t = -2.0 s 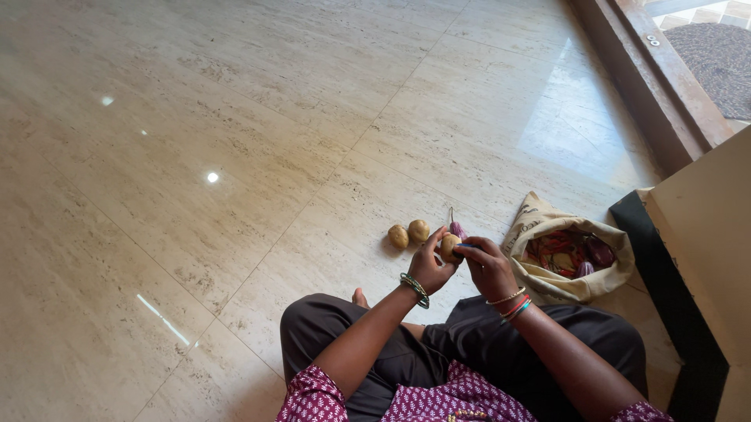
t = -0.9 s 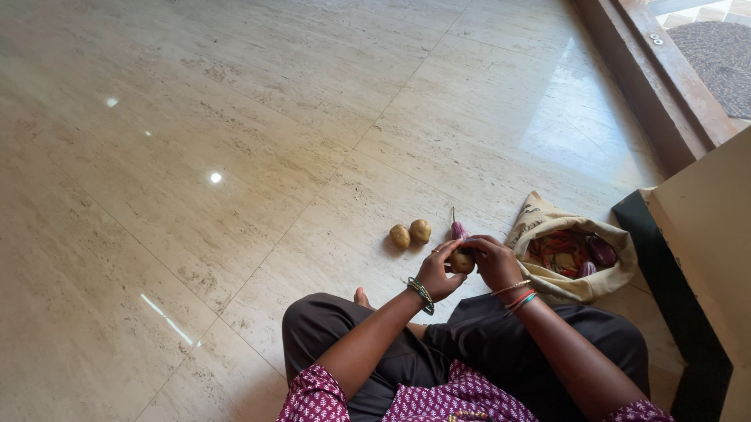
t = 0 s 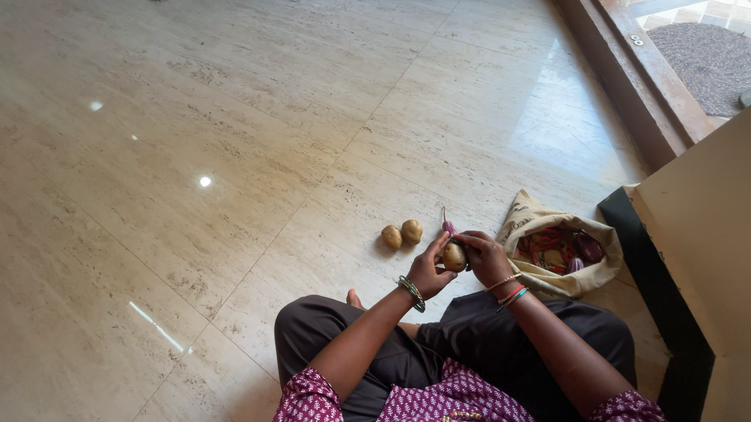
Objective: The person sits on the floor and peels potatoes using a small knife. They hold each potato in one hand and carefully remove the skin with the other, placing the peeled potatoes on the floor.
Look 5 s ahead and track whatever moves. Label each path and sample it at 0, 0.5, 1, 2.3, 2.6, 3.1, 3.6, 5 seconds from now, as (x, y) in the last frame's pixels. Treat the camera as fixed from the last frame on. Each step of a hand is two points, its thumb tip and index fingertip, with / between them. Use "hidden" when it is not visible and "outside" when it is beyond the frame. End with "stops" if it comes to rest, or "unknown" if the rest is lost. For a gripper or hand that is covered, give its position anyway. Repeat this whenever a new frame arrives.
brown potato: (454, 257) (443, 244) (448, 249) (445, 253) (451, 255) (439, 244) (442, 246) (453, 252)
small blue and black peeling tool: (462, 245) (454, 246) (458, 243) (453, 248) (460, 241) (453, 245) (459, 261) (460, 239)
left hand: (455, 274)/(444, 231) (451, 260)/(442, 228) (453, 265)/(443, 231) (454, 261)/(446, 231) (457, 270)/(450, 232) (449, 258)/(435, 229) (448, 259)/(435, 229) (458, 264)/(449, 231)
right hand: (466, 245)/(456, 234) (461, 254)/(449, 243) (464, 248)/(454, 238) (461, 258)/(444, 247) (464, 248)/(453, 237) (462, 256)/(446, 245) (462, 253)/(454, 234) (466, 250)/(452, 235)

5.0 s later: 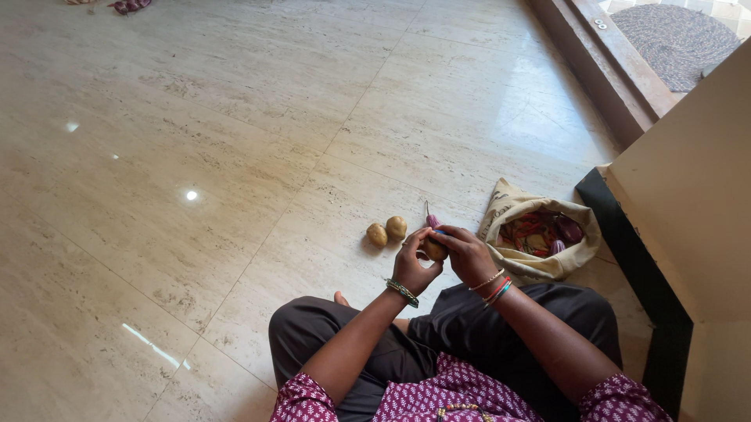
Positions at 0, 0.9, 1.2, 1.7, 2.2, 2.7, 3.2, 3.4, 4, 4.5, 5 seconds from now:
small blue and black peeling tool: (440, 234) (438, 242) (442, 256) (442, 237) (439, 238) (442, 235) (439, 239) (436, 244) (445, 255) (439, 241) (444, 254)
left hand: (440, 259)/(430, 227) (436, 256)/(421, 229) (432, 252)/(415, 225) (442, 264)/(432, 232) (435, 254)/(422, 230) (429, 260)/(432, 230) (433, 258)/(424, 226) (432, 256)/(419, 225) stops

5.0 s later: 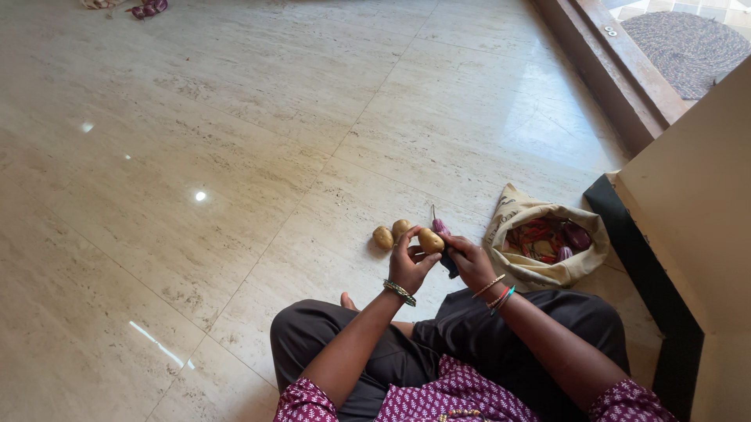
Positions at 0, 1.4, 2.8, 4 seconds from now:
small blue and black peeling tool: (448, 258) (444, 238) (449, 250) (447, 237)

